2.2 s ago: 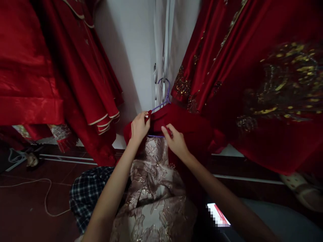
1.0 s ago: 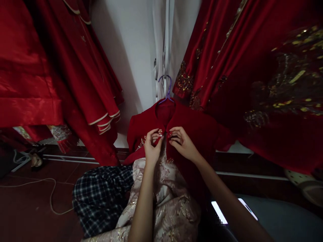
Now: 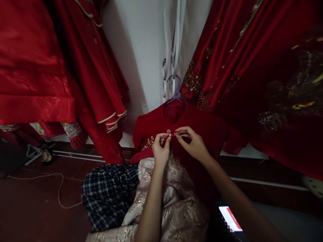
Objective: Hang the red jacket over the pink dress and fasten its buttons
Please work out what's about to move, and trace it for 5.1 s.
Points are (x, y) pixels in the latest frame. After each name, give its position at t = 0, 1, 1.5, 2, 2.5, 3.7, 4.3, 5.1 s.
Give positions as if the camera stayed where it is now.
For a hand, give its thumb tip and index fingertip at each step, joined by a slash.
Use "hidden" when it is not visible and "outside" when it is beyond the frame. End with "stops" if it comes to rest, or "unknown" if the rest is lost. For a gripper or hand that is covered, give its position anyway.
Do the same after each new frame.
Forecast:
left hand: (171, 137)/(168, 135) (176, 137)/(176, 136) (175, 141)/(177, 136) (152, 155)/(155, 148) (173, 162)/(173, 144) (152, 145)/(151, 139) (155, 144)/(155, 137) (153, 143)/(153, 138)
right hand: (178, 136)/(177, 132) (178, 137)/(177, 129) (177, 139)/(178, 125) (183, 158)/(183, 142) (198, 143)/(191, 147) (165, 144)/(164, 139) (158, 139)/(158, 136) (157, 141)/(155, 138)

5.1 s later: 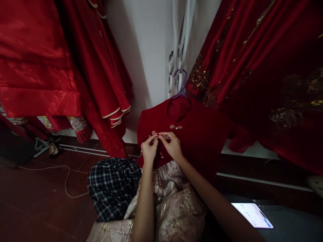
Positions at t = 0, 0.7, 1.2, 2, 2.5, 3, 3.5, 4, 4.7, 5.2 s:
left hand: (157, 139)/(157, 134) (156, 139)/(157, 137) (158, 161)/(161, 153) (159, 156)/(161, 153) (162, 154)/(162, 153) (159, 154)/(163, 154) (155, 154)/(158, 153) (162, 157)/(162, 152) (165, 156)/(163, 154) (164, 158)/(163, 154)
right hand: (161, 137)/(159, 134) (160, 137)/(159, 136) (175, 158)/(173, 158) (168, 151)/(169, 148) (166, 152)/(165, 149) (166, 153)/(164, 151) (172, 149)/(170, 146) (168, 154)/(166, 149) (166, 156)/(167, 150) (167, 156)/(167, 150)

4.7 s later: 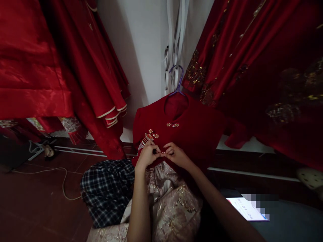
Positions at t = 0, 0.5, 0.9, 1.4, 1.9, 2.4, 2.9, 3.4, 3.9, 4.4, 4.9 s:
red jacket with gold clasps: (174, 132) (174, 131) (174, 132) (174, 132) (175, 132) (176, 132) (175, 132) (176, 131) (178, 133) (177, 133) (177, 116)
left hand: (163, 155)/(161, 153) (162, 157)/(161, 153) (161, 156)/(161, 154) (162, 157)/(162, 155) (163, 154)/(162, 154) (153, 137)/(155, 136) (154, 137)/(155, 136) (173, 131)/(172, 127) (179, 127)/(176, 125) (177, 124)/(176, 123) (147, 118)/(148, 101)
right hand: (164, 155)/(165, 148) (165, 155)/(165, 149) (165, 154)/(165, 148) (165, 155)/(165, 148) (166, 155)/(166, 149) (176, 161)/(171, 158) (174, 164)/(168, 161) (183, 172)/(175, 169) (185, 173)/(177, 170) (178, 128)/(177, 127) (184, 112)/(205, 108)

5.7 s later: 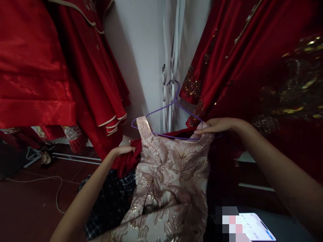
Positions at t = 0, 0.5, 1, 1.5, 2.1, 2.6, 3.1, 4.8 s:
red jacket with gold clasps: (129, 159) (142, 152) stops
pink brocade dress: (164, 204) (171, 187) (170, 187) (168, 195) (172, 196) (172, 196) (173, 195) (170, 198)
left hand: (136, 151)/(136, 153) (145, 121)/(143, 115) (136, 129)/(135, 132) (172, 141)/(172, 139) (175, 146)/(175, 145) (175, 145)/(177, 142) (176, 142)/(178, 143) (172, 141)/(170, 147)

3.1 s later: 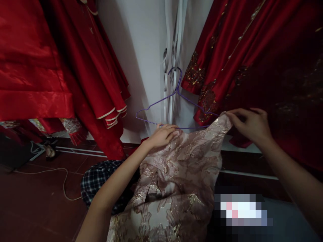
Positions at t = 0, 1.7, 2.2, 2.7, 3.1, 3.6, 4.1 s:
pink brocade dress: (174, 184) (172, 187) (178, 187) (179, 186) (181, 186) (177, 188) (173, 186)
left hand: (177, 134)/(179, 134) (174, 133)/(171, 139) (174, 132)/(171, 138) (176, 133)/(173, 139) (181, 133)/(177, 139) (182, 136)/(179, 140) (139, 125)/(139, 127)
right hand: (227, 115)/(225, 114) (211, 145)/(213, 138) unknown

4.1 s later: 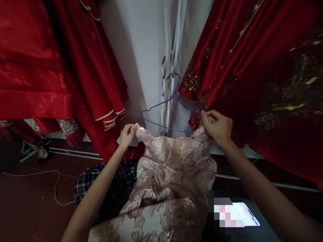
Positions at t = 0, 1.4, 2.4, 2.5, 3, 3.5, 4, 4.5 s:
red jacket with gold clasps: (135, 153) (135, 153) (127, 141) (130, 133) (149, 134) (145, 134) (144, 135) (149, 130)
left hand: (137, 127)/(137, 129) (146, 114)/(147, 115) (137, 116)/(134, 118) (142, 107)/(139, 108) (166, 100)/(164, 102) (152, 108)/(152, 114) (150, 107)/(150, 112) (156, 101)/(156, 107)
right hand: (204, 112)/(205, 116) (206, 110)/(207, 117) (205, 110)/(207, 116) (205, 110)/(207, 115) (205, 111)/(204, 117) (216, 103)/(219, 112) (202, 106)/(202, 112) (183, 118)/(187, 128)

